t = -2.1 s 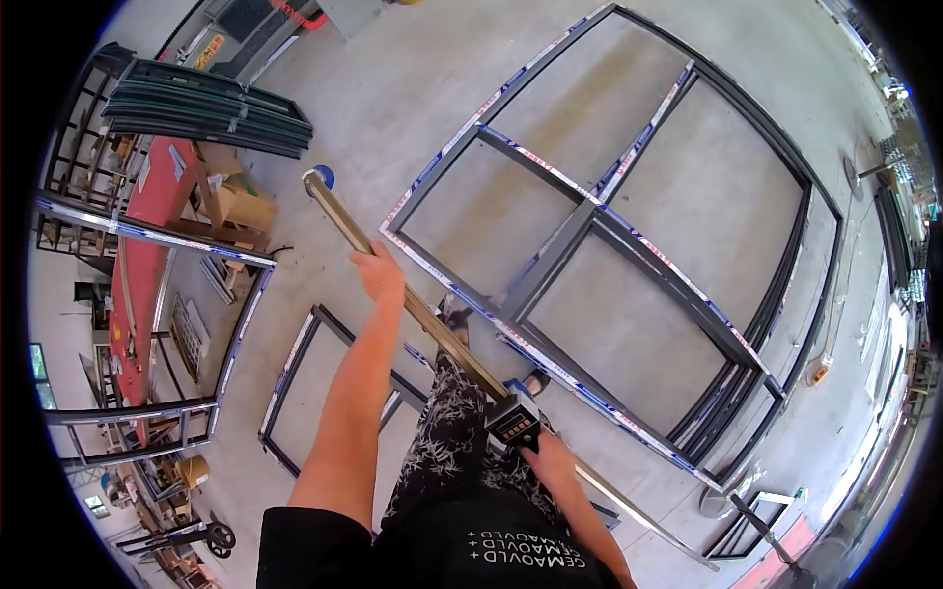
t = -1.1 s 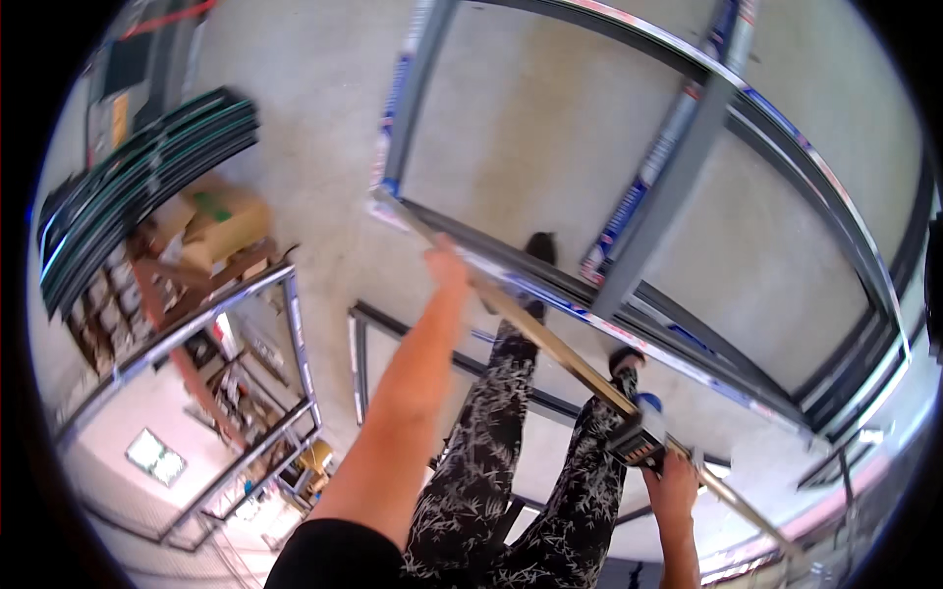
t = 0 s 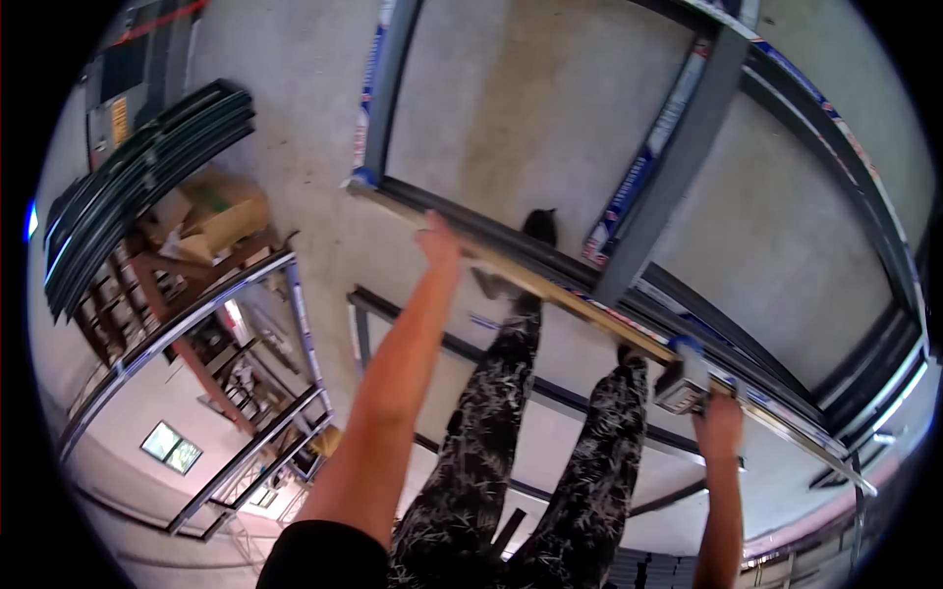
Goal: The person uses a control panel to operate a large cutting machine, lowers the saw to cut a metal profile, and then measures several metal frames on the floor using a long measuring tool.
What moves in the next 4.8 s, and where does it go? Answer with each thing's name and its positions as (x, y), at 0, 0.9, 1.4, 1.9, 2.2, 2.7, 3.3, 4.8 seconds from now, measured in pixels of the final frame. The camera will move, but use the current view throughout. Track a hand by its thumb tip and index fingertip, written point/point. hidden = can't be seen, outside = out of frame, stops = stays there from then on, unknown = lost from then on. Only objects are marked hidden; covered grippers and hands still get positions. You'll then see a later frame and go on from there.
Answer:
long gold digital measuring ruler: (626, 333) (581, 318) (584, 300) (579, 301) (578, 299) (566, 293) (572, 295) (574, 294)
left hand: (430, 212)/(431, 233) (388, 210)/(385, 231) (403, 206)/(401, 226) (406, 212)/(400, 234) (406, 209)/(405, 230) (411, 213)/(399, 232) (394, 209)/(375, 225) (389, 204)/(370, 221)
right hand: (699, 418)/(709, 397) (646, 387)/(656, 370) (594, 339)/(603, 326) (595, 342)/(603, 328) (592, 342)/(602, 329) (599, 342)/(606, 326) (603, 346)/(611, 330) (601, 332)/(617, 304)

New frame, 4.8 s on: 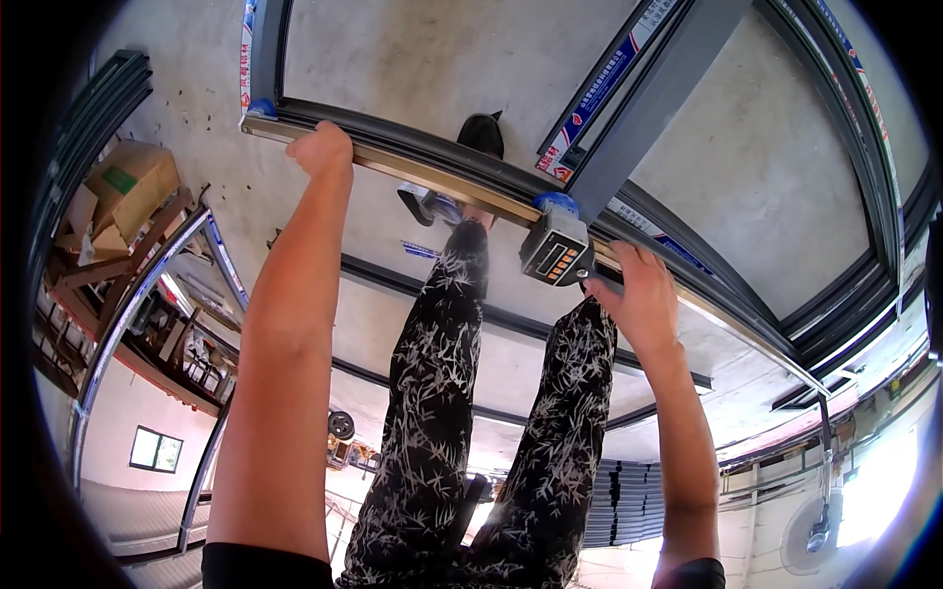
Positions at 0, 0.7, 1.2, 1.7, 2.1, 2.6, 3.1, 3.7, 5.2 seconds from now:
long gold digital measuring ruler: (563, 231) (559, 233) (559, 231) (558, 232) (559, 233) (569, 252) (596, 327) hidden outside
right hand: (598, 283)/(618, 248) (580, 286)/(600, 263) (584, 280)/(604, 268) (577, 294)/(600, 271) (580, 293)/(601, 271) (592, 300)/(611, 291) (681, 509)/(735, 489) (869, 436)/(893, 411) (867, 93)/(871, 81)

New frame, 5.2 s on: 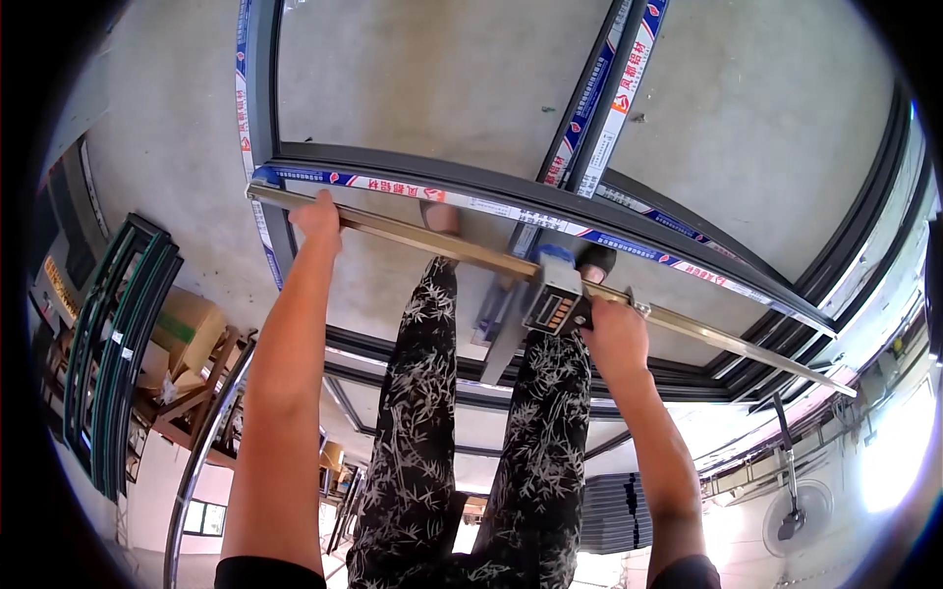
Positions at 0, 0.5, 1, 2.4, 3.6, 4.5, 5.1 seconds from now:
long gold digital measuring ruler: (538, 277) (522, 245) (530, 243) stops
right hand: (584, 331)/(599, 315) (548, 289)/(558, 274) (571, 297)/(586, 277) (580, 278)/(596, 248) (580, 284)/(597, 256) (575, 298)/(592, 257) (650, 309)/(660, 293)

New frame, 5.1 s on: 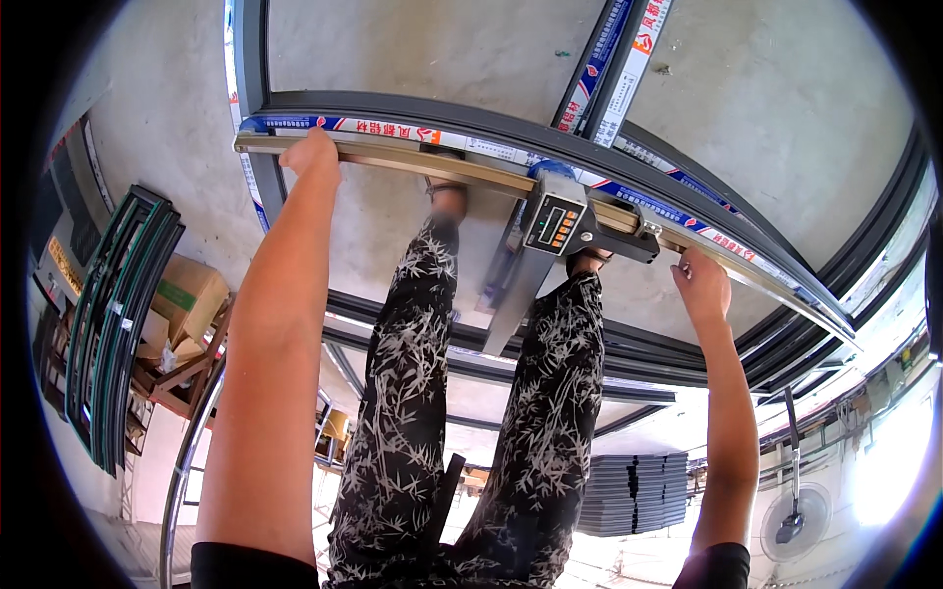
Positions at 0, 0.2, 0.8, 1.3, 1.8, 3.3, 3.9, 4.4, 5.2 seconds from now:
long gold digital measuring ruler: (550, 194) (551, 196) (535, 282) (554, 479) outside hidden hidden hidden hidden
left hand: (318, 130)/(295, 158) (316, 128)/(294, 155) (226, 217)/(246, 213) (290, 428)/(264, 386) unknown
right hand: (674, 283)/(685, 266) (691, 268)/(705, 253) (665, 312)/(667, 308) (492, 554)/(497, 544) outside/(732, 586) unknown

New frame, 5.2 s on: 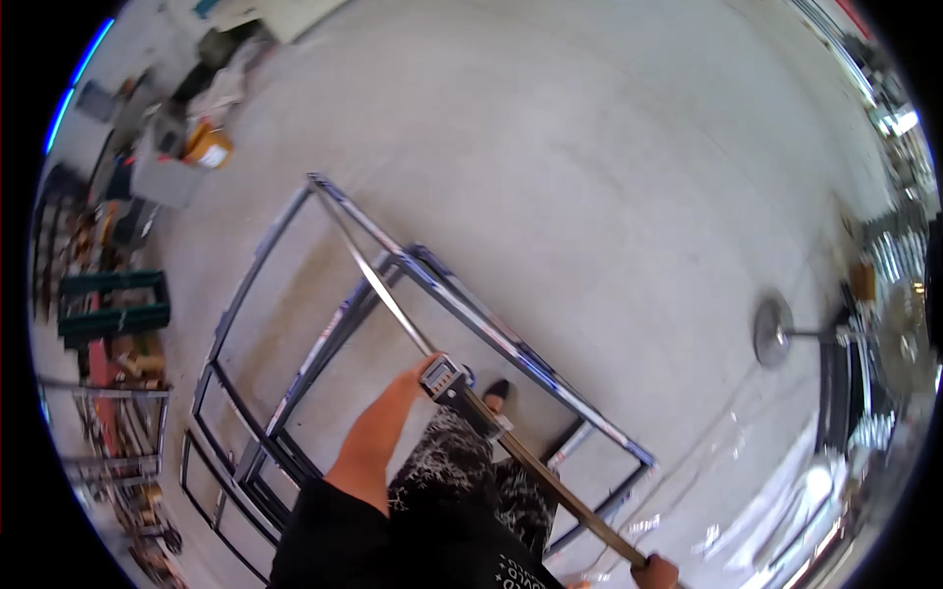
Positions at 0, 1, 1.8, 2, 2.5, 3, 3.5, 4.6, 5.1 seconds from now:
long gold digital measuring ruler: (433, 358) (543, 413) (552, 412) (565, 418) (571, 423) (580, 427) (583, 427) stops
left hand: (443, 358)/(455, 368) (527, 395)/(535, 406) (518, 383)/(525, 390) (518, 376)/(523, 384) (516, 376)/(521, 386) (517, 374)/(522, 382) (517, 374)/(521, 382) (518, 479)/(501, 463) (522, 506)/(499, 480)
right hand: (635, 565)/(646, 565) (622, 484)/(630, 478) (586, 444)/(587, 441) (608, 460)/(613, 454) (623, 474)/(628, 466) (651, 486)/(654, 478) (650, 485)/(654, 478) (663, 481)/(667, 469) (663, 473)/(666, 463)

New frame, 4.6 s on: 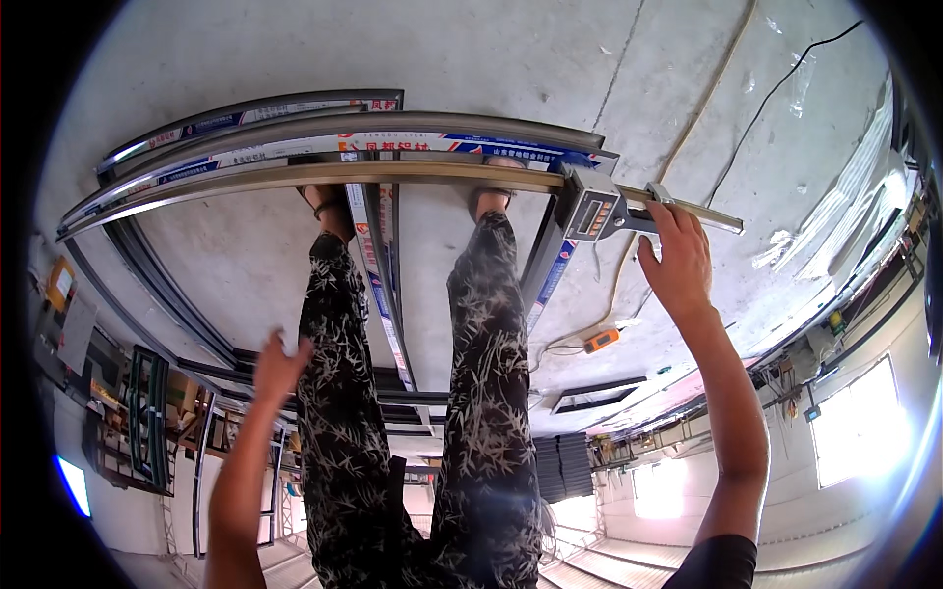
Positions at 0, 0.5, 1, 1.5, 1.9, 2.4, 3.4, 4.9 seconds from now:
long gold digital measuring ruler: (361, 172) (344, 170) (345, 170) (337, 170) (319, 171) (259, 171) (143, 374) (229, 440)
left hand: (302, 345)/(276, 326) (349, 374)/(295, 349) stops
right hand: (650, 237)/(654, 201) (643, 217)/(646, 183) (622, 218)/(634, 188) (617, 220)/(640, 206) (607, 201)/(615, 183) (473, 194)/(481, 158) (653, 415)/(672, 410) unknown

